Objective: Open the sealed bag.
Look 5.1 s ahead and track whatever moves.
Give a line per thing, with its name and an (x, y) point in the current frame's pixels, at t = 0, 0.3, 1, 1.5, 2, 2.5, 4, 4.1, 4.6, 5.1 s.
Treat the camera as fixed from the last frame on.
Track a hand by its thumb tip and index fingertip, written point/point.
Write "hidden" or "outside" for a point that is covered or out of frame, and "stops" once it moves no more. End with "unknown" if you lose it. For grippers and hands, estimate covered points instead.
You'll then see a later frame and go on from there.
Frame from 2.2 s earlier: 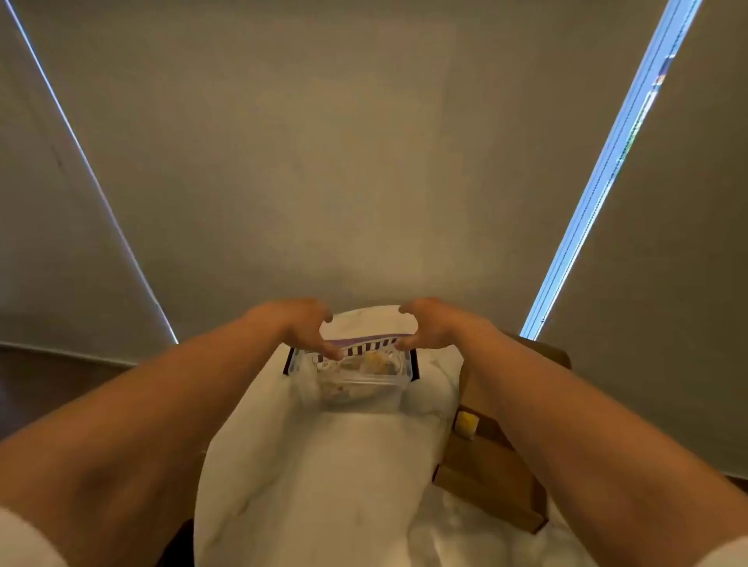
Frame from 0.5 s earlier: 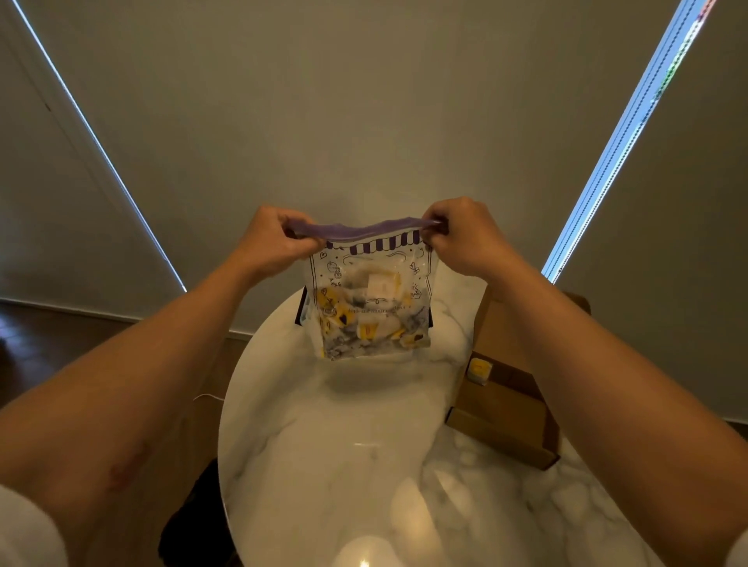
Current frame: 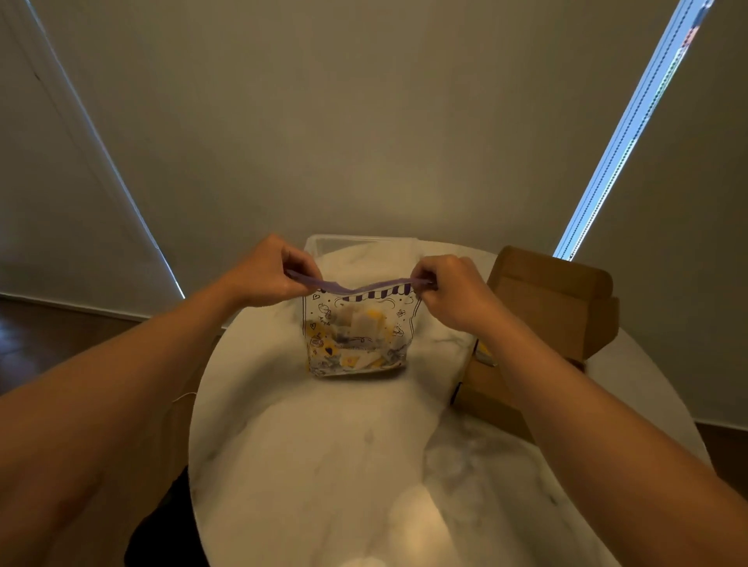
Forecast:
clear zip bag with purple seal: (360, 329) (357, 360) (366, 450) (372, 461) (378, 486) (382, 479) (397, 461) (399, 456) (397, 439) (396, 442)
left hand: (316, 290)/(326, 285) (317, 319)/(321, 307) (353, 448)/(358, 415) (364, 427)/(364, 428) (374, 437)/(381, 435) (363, 458)/(365, 458) (386, 449)/(383, 447) (394, 446)/(390, 442) (386, 448)/(393, 434) (389, 435)/(392, 435)
right hand: (427, 288)/(414, 290) (421, 310)/(413, 311) (432, 394)/(425, 385) (423, 429)/(427, 399) (365, 461)/(346, 493) (361, 464)/(340, 485) (383, 446)/(363, 471) (387, 441)/(369, 464) (386, 435)/(370, 454) (384, 430)/(378, 470)

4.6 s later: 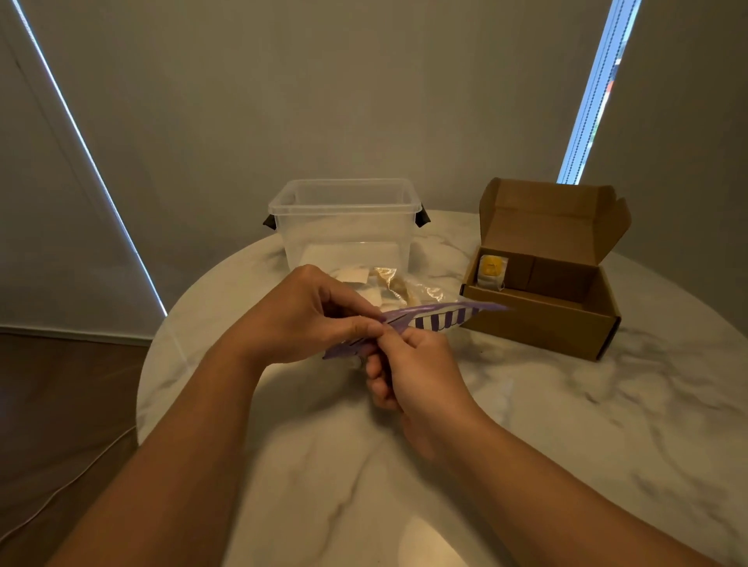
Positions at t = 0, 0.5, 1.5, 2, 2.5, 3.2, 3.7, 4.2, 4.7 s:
clear zip bag with purple seal: (392, 304) (390, 308) (381, 334) (385, 338) (390, 336) (389, 331) (396, 327) (393, 304) (388, 325)
left hand: (380, 327)/(388, 315) (382, 320)/(386, 322) (407, 305)/(425, 303) (406, 310)/(443, 299) (405, 307)/(441, 299) (419, 302)/(443, 296) (429, 308)/(475, 299) (403, 254)/(456, 246) (407, 286)/(445, 289)
right hand: (379, 325)/(362, 350) (377, 322)/(371, 359) (425, 310)/(414, 343) (427, 309)/(412, 343) (425, 321)/(412, 346) (432, 309)/(428, 346) (452, 315)/(445, 346) (460, 323)/(450, 357) (448, 322)/(441, 373)

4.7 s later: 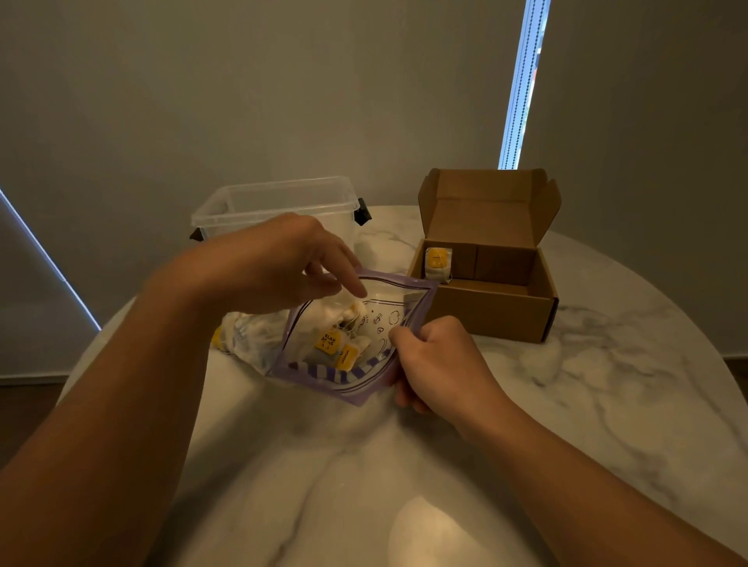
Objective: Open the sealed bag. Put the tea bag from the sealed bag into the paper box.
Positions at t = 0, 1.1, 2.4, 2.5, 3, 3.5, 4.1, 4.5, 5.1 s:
clear zip bag with purple seal: (325, 336) (309, 316) (300, 298) (302, 299) (303, 304) (300, 306) (281, 309) (276, 309) (297, 309)
tea bag with yellow tag: hidden hidden hidden hidden hidden hidden hidden (292, 313) (309, 313)
left hand: (341, 291)/(379, 290) (317, 279)/(361, 249) (276, 254)/(339, 230) (284, 260)/(342, 234) (298, 270)/(350, 244) (294, 269)/(350, 247) (295, 266)/(352, 242) (299, 266)/(355, 245) (304, 265)/(359, 240)
right hand: (390, 324)/(386, 379) (359, 332)/(351, 385) (356, 326)/(361, 366) (355, 304)/(358, 346) (372, 316)/(366, 357) (362, 313)/(348, 335) (308, 312)/(301, 289) (300, 304)/(300, 297) (336, 310)/(332, 298)

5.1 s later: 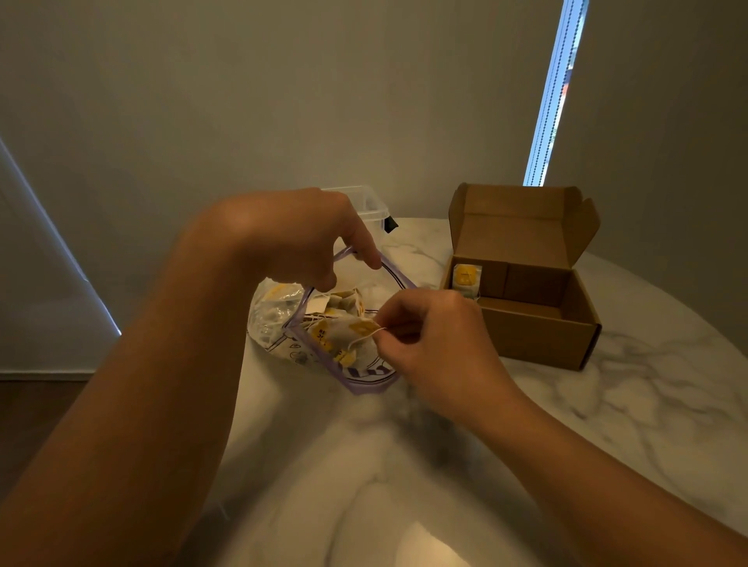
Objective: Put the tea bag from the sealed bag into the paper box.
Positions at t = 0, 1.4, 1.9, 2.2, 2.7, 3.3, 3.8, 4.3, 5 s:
clear zip bag with purple seal: (330, 325) (341, 323) (341, 324) (338, 323) (323, 326) (320, 326) (329, 329) (338, 327) (346, 324)
tea bag with yellow tag: (348, 332) (463, 282) (467, 282) (467, 282) (467, 282) (467, 282) (467, 282) hidden hidden
tea bag with yellow tag: hidden (325, 333) (325, 333) (325, 333) (325, 333) (328, 335) (347, 329) (384, 330) (470, 281)
right hand: (370, 328)/(366, 315) (465, 272)/(464, 269) (484, 249)/(485, 247) (412, 307)/(403, 304) (345, 324)/(338, 316) (338, 327)/(332, 314) (351, 318)/(352, 310) (398, 308)/(385, 302) (477, 262)/(474, 263)

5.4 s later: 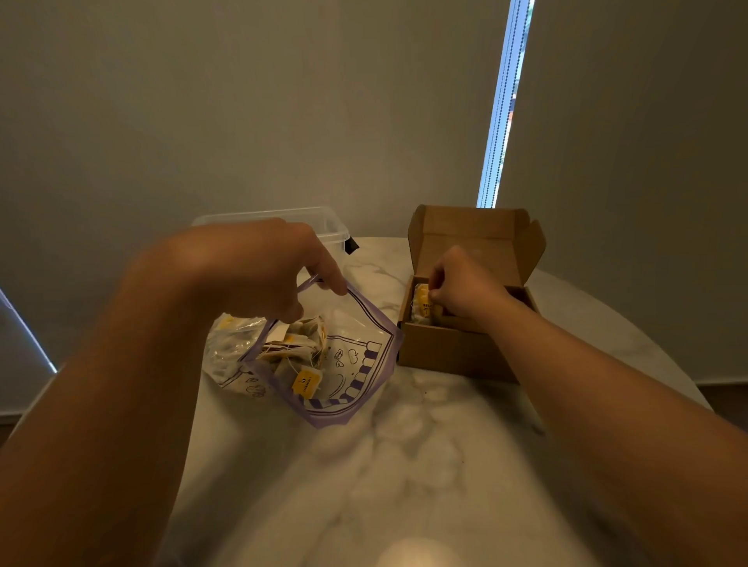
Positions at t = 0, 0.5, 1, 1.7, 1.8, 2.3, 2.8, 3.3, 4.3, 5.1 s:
clear zip bag with purple seal: (304, 354) (306, 352) (289, 357) (290, 356) (292, 355) (308, 352) (306, 352) (303, 352) (286, 363) (283, 359)
tea bag with yellow tag: (303, 380) (303, 380) (305, 379) (313, 373) (326, 371) (427, 303) (428, 310) stops
left hand: (309, 312)/(363, 283) (310, 306)/(363, 279) (303, 309)/(359, 282) (306, 306)/(362, 281) (305, 308)/(361, 283) (307, 309)/(361, 280) (311, 311)/(363, 284) (309, 306)/(366, 281) (296, 303)/(356, 277) (303, 295)/(354, 267)
right hand: (432, 293)/(429, 290) (402, 290)/(399, 286) (318, 372)/(318, 355) (326, 365)/(326, 362) (336, 359)/(332, 357) (439, 279)/(432, 268) (429, 299)/(418, 290) (429, 289)/(420, 280) (310, 359)/(292, 341) (302, 358)/(296, 352)

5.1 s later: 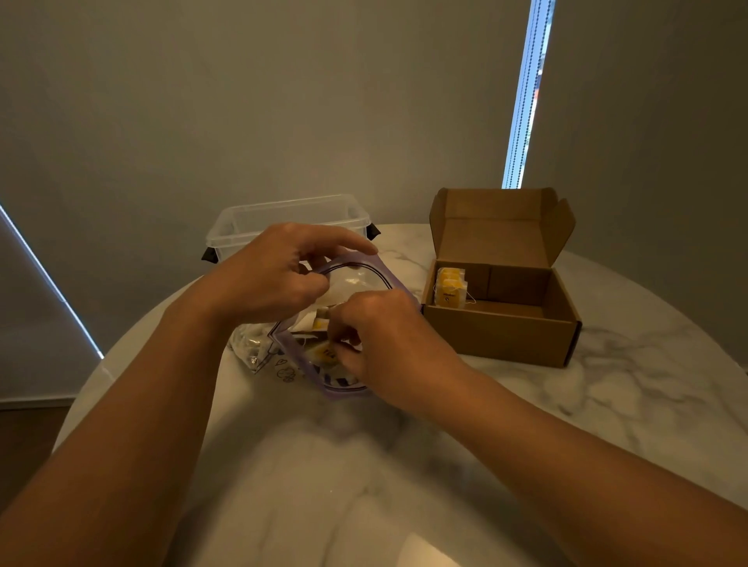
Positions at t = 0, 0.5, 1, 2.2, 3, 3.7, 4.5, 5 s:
clear zip bag with purple seal: (310, 339) (324, 335) (329, 333) (333, 334) (312, 343) (308, 345) (329, 338) (332, 337)
tea bag with yellow tag: (324, 321) (404, 300) (480, 275) (465, 298) (465, 298) (465, 298) hidden hidden
tea bag with yellow tag: hidden (326, 352) (326, 352) (326, 352) (326, 352) (317, 355) (394, 313) (478, 282)
right hand: (328, 338)/(322, 333) (427, 294)/(424, 283) (483, 263)/(485, 260) (456, 262)/(456, 254) (342, 363)/(325, 353) (329, 349)/(313, 345) (406, 311)/(399, 293) (484, 275)/(464, 258)

